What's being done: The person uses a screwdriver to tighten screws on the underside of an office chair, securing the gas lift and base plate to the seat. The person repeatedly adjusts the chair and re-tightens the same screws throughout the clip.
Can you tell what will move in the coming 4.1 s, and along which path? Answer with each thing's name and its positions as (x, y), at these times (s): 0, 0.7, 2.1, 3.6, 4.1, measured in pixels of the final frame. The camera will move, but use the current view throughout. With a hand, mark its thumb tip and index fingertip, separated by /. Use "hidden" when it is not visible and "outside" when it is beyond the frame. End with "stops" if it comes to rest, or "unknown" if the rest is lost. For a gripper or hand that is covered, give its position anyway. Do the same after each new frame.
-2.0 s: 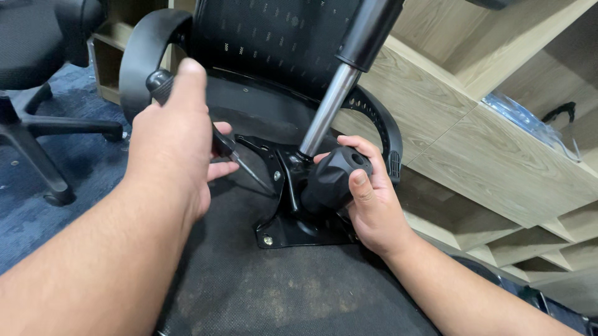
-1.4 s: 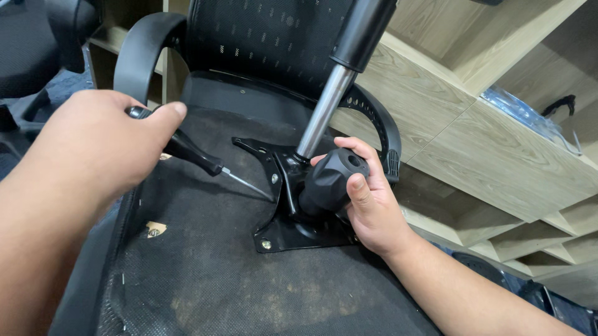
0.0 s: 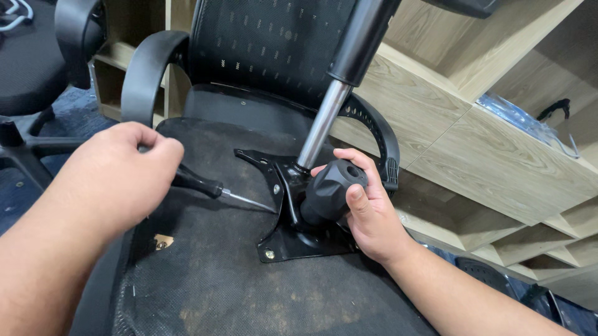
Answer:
black-handled screwdriver: (194, 182) (191, 190) (183, 178) (196, 173) (189, 170)
left hand: (180, 148)/(162, 163) (164, 156)/(153, 183) (169, 175)/(159, 161) (183, 137)/(159, 151) (171, 149)/(161, 152)
right hand: (358, 186)/(338, 153) (343, 200)/(331, 160) stops

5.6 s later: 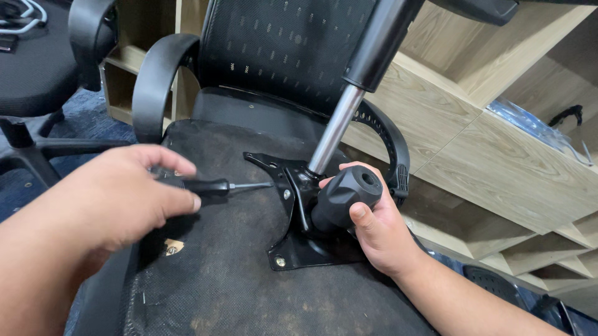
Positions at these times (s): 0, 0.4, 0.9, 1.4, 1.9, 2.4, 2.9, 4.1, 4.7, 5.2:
black-handled screwdriver: (201, 187) (205, 181) (188, 185) (199, 188) (201, 181) (199, 191) (205, 203) (200, 194) (204, 203) (202, 193)
left hand: (192, 208)/(192, 184) (200, 178)/(194, 187) (153, 121)/(167, 150) (177, 151)/(175, 175) (180, 165)/(176, 166) (171, 169)/(177, 184) (176, 179)/(171, 203) (183, 170)/(168, 181) (181, 178)/(168, 203) (189, 170)/(164, 166)

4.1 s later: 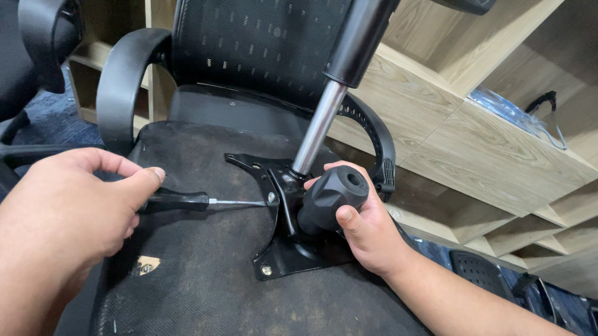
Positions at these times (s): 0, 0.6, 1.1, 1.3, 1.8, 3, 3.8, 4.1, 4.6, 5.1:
black-handled screwdriver: (178, 201) (182, 210) (179, 200) (181, 177) (178, 192) (186, 204) (180, 189) (185, 203) (181, 196) (184, 187)
left hand: (157, 177)/(141, 189) (155, 185)/(142, 213) (162, 176)/(135, 174) (166, 199)/(149, 171) (163, 218)/(161, 199) (169, 176)/(161, 186) (159, 168)/(149, 175) (163, 181)/(149, 203) (166, 187)/(155, 185) (174, 206)/(162, 180)

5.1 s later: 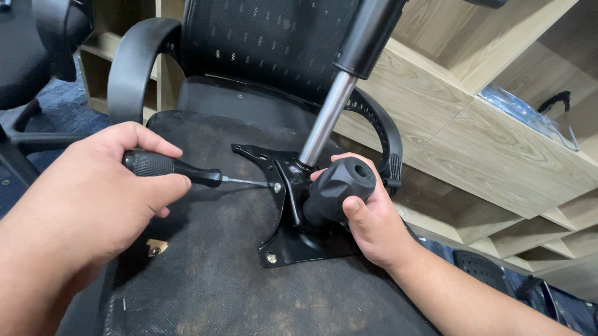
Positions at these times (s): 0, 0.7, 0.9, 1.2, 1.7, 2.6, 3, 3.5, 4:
black-handled screwdriver: (192, 174) (201, 120) (274, 126) (386, 168) (428, 221) (538, 123) (480, 128) (462, 95) (467, 73)
left hand: (183, 191)/(172, 166) (188, 153)/(173, 137) (263, 154)/(248, 136) (371, 201)/(364, 181) (419, 248)/(441, 175) (378, 194)/(356, 150) (368, 193)/(355, 159) (369, 191)/(360, 157) (363, 193)/(355, 155)
right hand: (353, 202)/(335, 160) (350, 201)/(338, 155) (379, 180)/(397, 136) (433, 179)/(467, 137) (408, 233)/(403, 198) (548, 118)/(544, 122) (475, 129)/(485, 112) (550, 55)/outside (518, 35)/outside

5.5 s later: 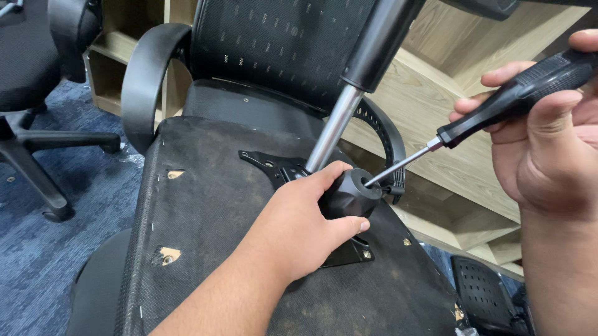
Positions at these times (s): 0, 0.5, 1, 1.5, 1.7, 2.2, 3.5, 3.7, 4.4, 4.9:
black-handled screwdriver: (481, 116) (491, 112) (463, 106) (453, 94) (453, 94) (455, 99) (481, 109) (476, 109) (468, 103) (462, 100)
left hand: (364, 226)/(356, 175) (364, 223)/(341, 164) (368, 219)/(339, 161) (368, 219)/(340, 161) (368, 217)/(340, 159) (367, 220)/(338, 160) (368, 222)/(333, 165) (369, 224)/(337, 169) (371, 219)/(339, 176) (374, 220)/(338, 175)
right hand: (562, 108)/(559, 73) (567, 106)/(565, 62) (576, 72)/(552, 47) (563, 55)/(540, 34) (554, 42)/(534, 24) (562, 52)/(545, 21) (595, 76)/(573, 52) (586, 72)/(575, 37) (562, 69)/(574, 36) (533, 64)/(583, 21)

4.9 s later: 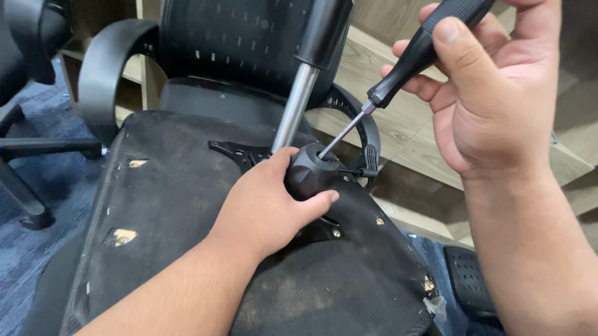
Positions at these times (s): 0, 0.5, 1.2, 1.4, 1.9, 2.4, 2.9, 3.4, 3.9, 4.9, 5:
black-handled screwdriver: (398, 75) (422, 87) (410, 82) (403, 75) (449, 78) (451, 144) (396, 193) (398, 191) (385, 207) (407, 206) (407, 200)
left hand: (331, 197)/(300, 159) (333, 201)/(292, 151) (324, 209)/(287, 161) (325, 208)/(287, 159) (324, 207)/(285, 158) (300, 218)/(281, 166) (262, 188)/(276, 163) (253, 193)/(245, 160) (252, 195)/(249, 161) (246, 117)/(247, 135) (246, 116)/(251, 140)
right hand: (450, 34)/outside (487, 49)/outside (454, 43)/outside (441, 28)/outside (517, 31)/outside (504, 119)/(489, 128) (429, 177)/(419, 171) (435, 177)/(433, 167) (404, 202)/(423, 186) (438, 189)/(454, 185) (439, 188)/(455, 184)

